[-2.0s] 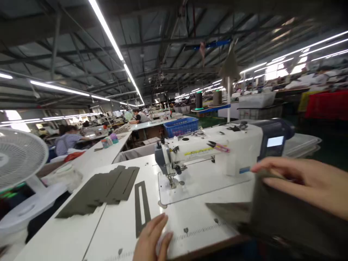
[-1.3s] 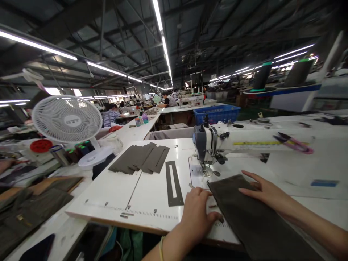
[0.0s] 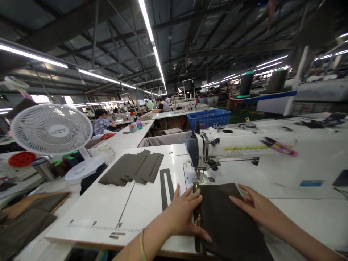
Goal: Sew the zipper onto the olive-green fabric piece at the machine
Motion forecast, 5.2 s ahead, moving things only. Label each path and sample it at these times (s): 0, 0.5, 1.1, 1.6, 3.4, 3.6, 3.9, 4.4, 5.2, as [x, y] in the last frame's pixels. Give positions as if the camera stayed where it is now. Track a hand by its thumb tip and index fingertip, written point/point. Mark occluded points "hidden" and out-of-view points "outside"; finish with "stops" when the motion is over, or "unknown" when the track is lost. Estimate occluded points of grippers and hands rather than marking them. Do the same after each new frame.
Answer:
olive-green fabric piece with zipper: [226, 221] [234, 212] [228, 209] [235, 209] [242, 197] [240, 200] [235, 199] [233, 197] [229, 181]
slotted olive fabric strip: [167, 190] [167, 190] [179, 216] [182, 218] hidden [201, 197] [206, 204] [208, 205] [210, 191]
left hand: [209, 247]/[206, 196] [220, 238]/[205, 185] [176, 239]/[182, 212] [178, 235]/[185, 210] unknown

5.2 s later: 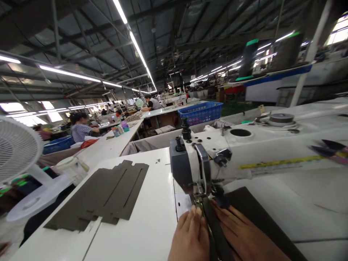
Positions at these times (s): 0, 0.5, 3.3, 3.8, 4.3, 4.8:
olive-green fabric piece with zipper: [247, 221] [249, 223] [237, 209] [233, 200] [229, 219] [236, 225]
slotted olive fabric strip: [215, 232] [215, 236] [206, 211] [204, 217] [209, 219] [213, 222]
left hand: [199, 224]/[205, 220] [200, 224]/[205, 220] [198, 226]/[203, 216] [197, 230]/[202, 218] [210, 227]/[207, 229] [210, 233]/[212, 233]

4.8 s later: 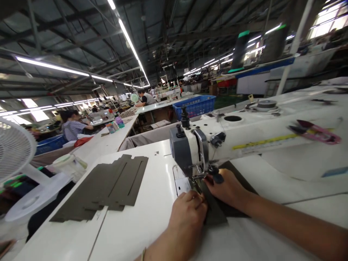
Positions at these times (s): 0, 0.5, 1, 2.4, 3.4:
olive-green fabric piece with zipper: [228, 199] [226, 197] [230, 188] [224, 178] [222, 174]
slotted olive fabric strip: [209, 199] [206, 199] [206, 197] [203, 188] [199, 185]
left hand: [208, 207]/[209, 207] [204, 208]/[212, 207] [196, 210]/[208, 205] [197, 197]/[200, 200] [195, 189]/[195, 192]
right hand: [206, 179]/[208, 185] [206, 175]/[208, 181] [221, 221]/[204, 214] [216, 193]/[201, 195] [208, 184]/[198, 188]

